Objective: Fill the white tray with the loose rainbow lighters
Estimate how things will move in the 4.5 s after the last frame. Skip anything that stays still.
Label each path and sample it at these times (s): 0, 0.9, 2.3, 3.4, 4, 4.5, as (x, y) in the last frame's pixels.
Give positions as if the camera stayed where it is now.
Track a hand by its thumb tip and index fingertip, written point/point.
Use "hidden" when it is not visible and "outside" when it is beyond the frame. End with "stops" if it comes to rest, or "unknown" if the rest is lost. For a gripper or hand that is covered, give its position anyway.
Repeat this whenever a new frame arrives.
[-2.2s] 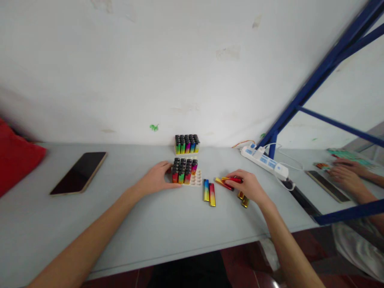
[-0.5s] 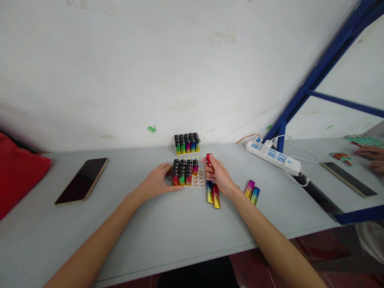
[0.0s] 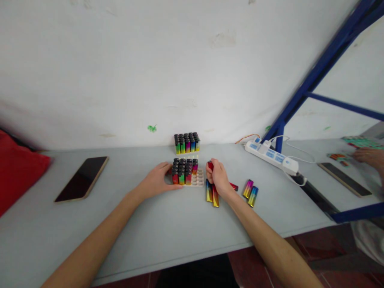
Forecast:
red and yellow lighter: (211, 166) hidden (196, 170) stops
blue and yellow lighter: (253, 196) (253, 196) (253, 196) (252, 178) (217, 153) (215, 165)

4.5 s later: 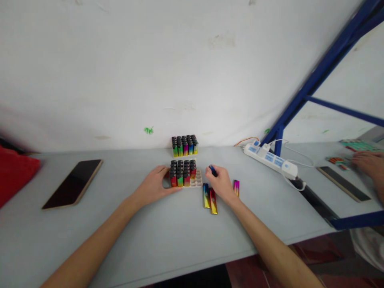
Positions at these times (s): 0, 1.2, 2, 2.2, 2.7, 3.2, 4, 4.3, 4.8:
blue and yellow lighter: (213, 170) (200, 176) (193, 176) stops
purple and yellow lighter: (236, 189) (236, 189) (236, 189) (236, 189) (236, 189) (237, 188) (227, 178) (228, 178) (229, 182)
right hand: (204, 167)/(213, 177) (193, 179)/(195, 179) (217, 162)/(219, 167) (223, 161)/(224, 164) (233, 173)/(231, 173) (235, 182)/(235, 179) (225, 178)/(223, 178) (225, 179)/(222, 176) (226, 188)/(225, 187)

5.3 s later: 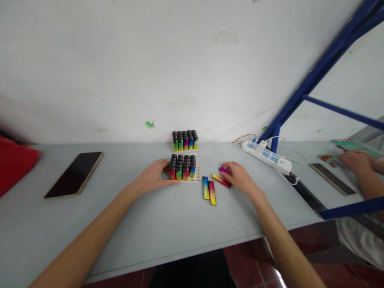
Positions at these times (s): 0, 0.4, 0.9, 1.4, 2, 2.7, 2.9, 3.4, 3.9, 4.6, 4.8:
purple and yellow lighter: (225, 170) (212, 154) (209, 168) (199, 172) (192, 175) stops
red and yellow lighter: (212, 193) (212, 193) (212, 193) (212, 193) (212, 193) (216, 186) (216, 180) (212, 158) (210, 164) (202, 159) (201, 160)
right hand: (221, 172)/(220, 168) (206, 152)/(208, 159) (201, 164)/(209, 174) (195, 168)/(203, 176) (195, 174)/(202, 179) (217, 190)/(211, 178) (214, 183)/(211, 182) (203, 152)/(210, 165) (202, 160)/(204, 168) (199, 160)/(200, 163) (200, 161)/(201, 165)

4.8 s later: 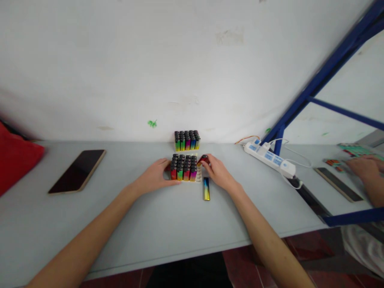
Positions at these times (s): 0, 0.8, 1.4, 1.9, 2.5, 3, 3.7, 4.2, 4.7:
blue and yellow lighter: (206, 189) (208, 186) (212, 156) (216, 162) (213, 166) (209, 165) (200, 164) stops
red and yellow lighter: (222, 183) (222, 183) (222, 183) hidden hidden hidden hidden (228, 177) (217, 158)
right hand: (202, 162)/(202, 165) (206, 185)/(207, 175) (205, 151)/(207, 159) (208, 160)/(214, 171) (203, 163)/(209, 173) (204, 161)/(209, 170) (201, 168)/(204, 171) (222, 176)/(221, 176) (209, 155)/(210, 152)

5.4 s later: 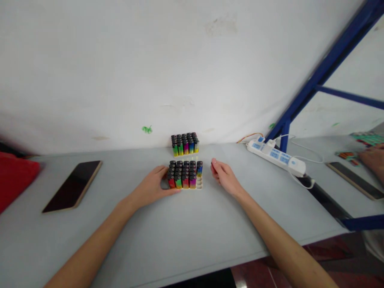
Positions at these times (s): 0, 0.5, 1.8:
red and yellow lighter: (216, 167) (215, 170) (200, 172)

